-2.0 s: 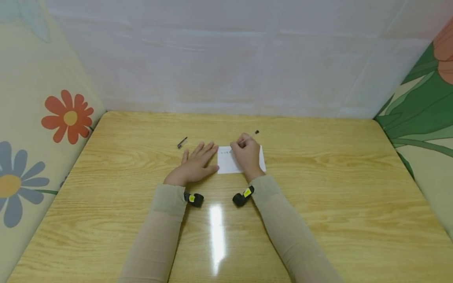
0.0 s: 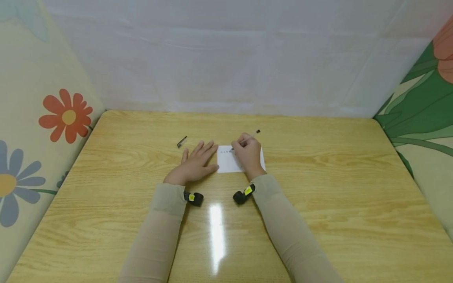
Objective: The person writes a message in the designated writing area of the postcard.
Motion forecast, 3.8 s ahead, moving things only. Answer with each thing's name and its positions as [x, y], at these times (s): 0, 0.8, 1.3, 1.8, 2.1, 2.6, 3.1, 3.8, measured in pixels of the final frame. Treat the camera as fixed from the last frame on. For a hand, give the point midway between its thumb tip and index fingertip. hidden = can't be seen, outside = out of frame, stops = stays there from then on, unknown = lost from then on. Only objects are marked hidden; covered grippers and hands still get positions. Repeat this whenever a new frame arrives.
clear pen with black ends: [244, 141] [244, 142] [245, 141] [246, 141] [247, 140] [257, 143] [259, 144] [264, 148]
right hand: [221, 145] [221, 144] [222, 145] [223, 144] [223, 143] [230, 144] [231, 144] [236, 148]

